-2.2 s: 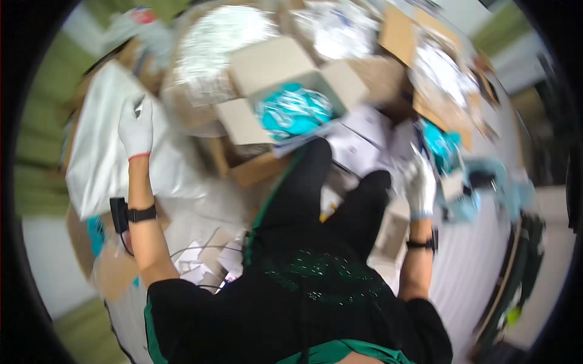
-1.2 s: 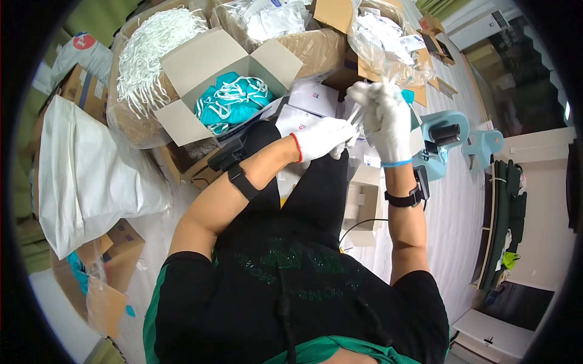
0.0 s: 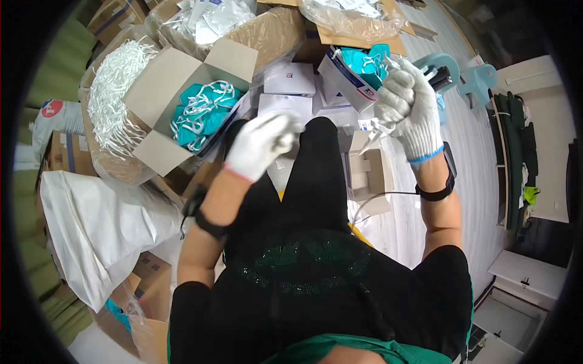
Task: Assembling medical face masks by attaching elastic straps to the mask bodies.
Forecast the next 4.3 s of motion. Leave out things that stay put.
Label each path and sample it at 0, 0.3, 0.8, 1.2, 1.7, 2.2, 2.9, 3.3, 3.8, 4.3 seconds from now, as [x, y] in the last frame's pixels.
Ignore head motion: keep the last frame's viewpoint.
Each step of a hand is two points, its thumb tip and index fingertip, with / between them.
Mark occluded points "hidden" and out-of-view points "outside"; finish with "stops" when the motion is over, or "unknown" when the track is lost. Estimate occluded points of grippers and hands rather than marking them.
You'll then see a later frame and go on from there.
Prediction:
bunch of white elastic straps: [384, 118] [372, 121] [369, 127] [366, 121] [374, 129] [338, 225] [289, 155] [247, 150] [223, 155] [104, 115]
left hand: [270, 120]/[284, 117] [349, 131]/[360, 137] [346, 124]/[356, 137] [351, 125]/[359, 140] [344, 151]/[338, 165] [314, 245]/[302, 242] [177, 171]/[184, 172] [260, 162]/[244, 152] [228, 153]/[232, 149] [94, 113]/[101, 116]
right hand: [409, 62]/[417, 89] [391, 65]/[399, 87] [394, 76]/[398, 100] [379, 91]/[375, 114] [381, 93]/[374, 106] [341, 244]/[354, 228] [291, 135]/[288, 143] [255, 127]/[238, 142] [237, 153]/[222, 154] [316, 163]/[310, 167]

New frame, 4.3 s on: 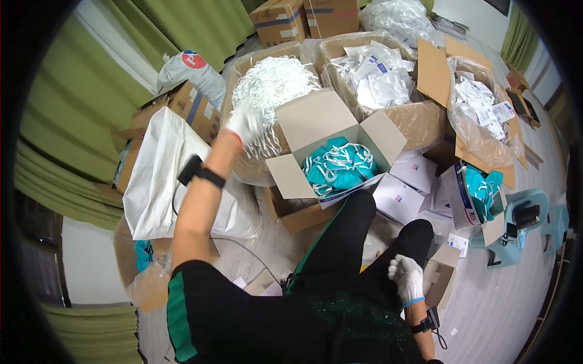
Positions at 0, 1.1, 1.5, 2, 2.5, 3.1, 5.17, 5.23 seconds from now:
teal folded face mask: hidden [348, 145] [347, 139] [437, 216] [409, 214] [417, 219] [396, 227] [397, 248]
teal folded face mask: hidden hidden hidden hidden [332, 145] [367, 196] [394, 229] [393, 249]
left hand: [241, 106]/[247, 113] [335, 142]/[333, 143] [337, 152]/[333, 162] [329, 177]/[326, 172] [315, 131]/[314, 126] [364, 166]/[365, 162] [401, 224]/[402, 219] [391, 230]/[395, 223]
right hand: [404, 255]/[397, 255] [414, 261]/[405, 261] [399, 223]/[405, 212] [442, 223]/[438, 224] [422, 223]/[419, 224] [436, 219]/[429, 216] [447, 200]/[443, 200] [467, 208]/[461, 207]

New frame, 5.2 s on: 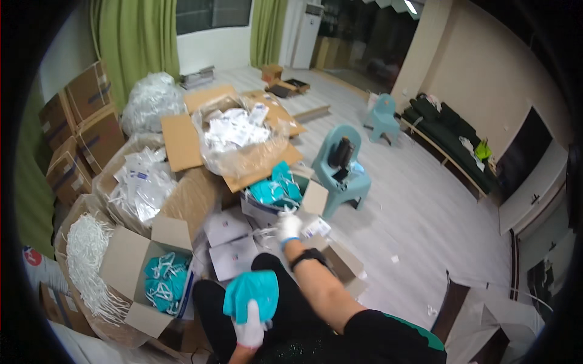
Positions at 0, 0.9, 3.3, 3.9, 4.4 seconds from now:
teal folded face mask: [252, 293] [242, 261] hidden hidden hidden
teal folded face mask: [251, 297] [242, 263] hidden hidden hidden
second bunch of white elastic straps: hidden hidden [271, 258] [244, 246] [259, 246]
left hand: [232, 288]/[234, 279] [263, 262]/[263, 252] [104, 352]/[101, 345] [224, 252]/[238, 248] [242, 265]/[248, 263]
right hand: [287, 208]/[281, 213] [257, 251]/[254, 250] [273, 234]/[267, 235] [239, 204]/[237, 217] [261, 202]/[257, 212]

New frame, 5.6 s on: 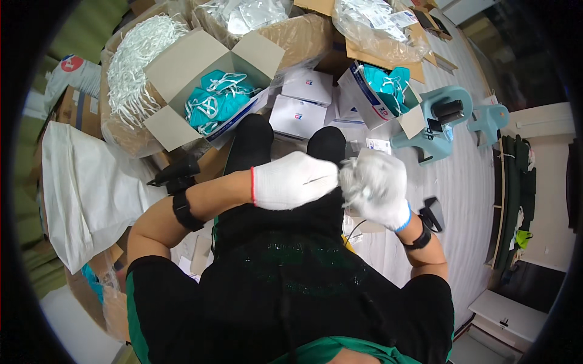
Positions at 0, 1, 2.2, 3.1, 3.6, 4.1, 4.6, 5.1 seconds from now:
second bunch of white elastic straps: [355, 180] [434, 142] [387, 136] [340, 163] [342, 223] [353, 153] [265, 155] [272, 150]
left hand: [332, 182]/[325, 186] [359, 133]/[367, 136] [376, 133]/[377, 140] [335, 181]/[330, 177] [310, 234]/[299, 229] [164, 163]/[172, 165] [265, 158]/[255, 139] [272, 151]/[266, 140]
right hand: [343, 173]/[354, 176] [449, 118]/[440, 129] [393, 122]/[393, 139] [335, 172]/[332, 172] [334, 244]/[351, 244] [361, 127]/[356, 140] [274, 132]/[259, 143] [285, 137]/[258, 146]

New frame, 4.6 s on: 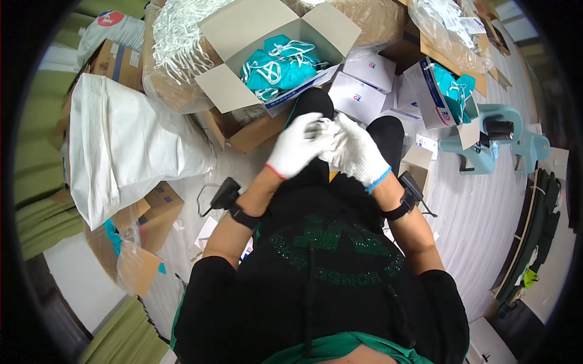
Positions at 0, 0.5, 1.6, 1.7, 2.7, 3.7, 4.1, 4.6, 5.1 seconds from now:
teal folded face mask: hidden hidden hidden hidden [331, 98] [371, 110] [402, 82] [382, 89] [383, 76]
teal folded face mask: hidden hidden hidden hidden hidden [260, 38] [312, 63] [372, 86] [374, 75]
left hand: [329, 139]/[319, 117] [333, 133]/[328, 120] [253, 53]/[254, 52] [259, 58]/[256, 54] [301, 87]/[301, 94] [241, 49]/[235, 44] [297, 56]/[295, 39] [360, 66]/[337, 37] [373, 87]/[368, 76]
right hand: [344, 115]/[327, 123] [353, 122]/[323, 126] [391, 164]/[384, 164] [392, 163]/[384, 164] [354, 105]/[354, 91] [378, 129]/[378, 127] [405, 104]/[401, 100] [390, 101]/[385, 99] [390, 102]/[380, 118]

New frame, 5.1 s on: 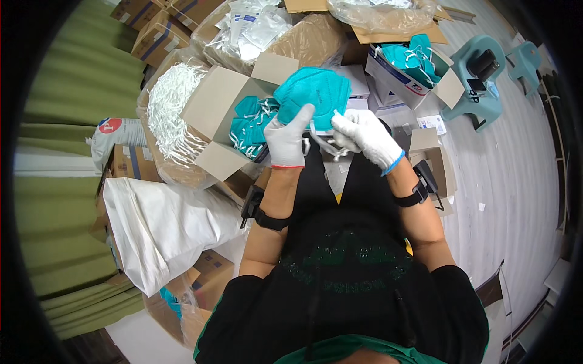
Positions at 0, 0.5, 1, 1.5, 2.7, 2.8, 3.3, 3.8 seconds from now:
teal folded face mask: [317, 95] [317, 97] [357, 123] [315, 157] [346, 140] [337, 137] [354, 122] [349, 177]
teal folded face mask: [310, 98] [302, 102] [353, 146] [312, 159] [342, 142] [333, 139] [346, 117] [329, 142]
left hand: [313, 109]/[308, 101] [316, 100]/[314, 97] [362, 160]/[357, 163] [314, 165]/[317, 170] [337, 140]/[348, 146] [330, 136]/[341, 137] [359, 128]/[355, 125] [349, 164]/[349, 153]
right hand: [334, 113]/[336, 131] [348, 106]/[341, 116] [376, 82]/[372, 84] [422, 95]/[416, 99] [365, 160]/[362, 166] [361, 158]/[360, 169] [377, 107]/[378, 111] [402, 69]/[394, 74]

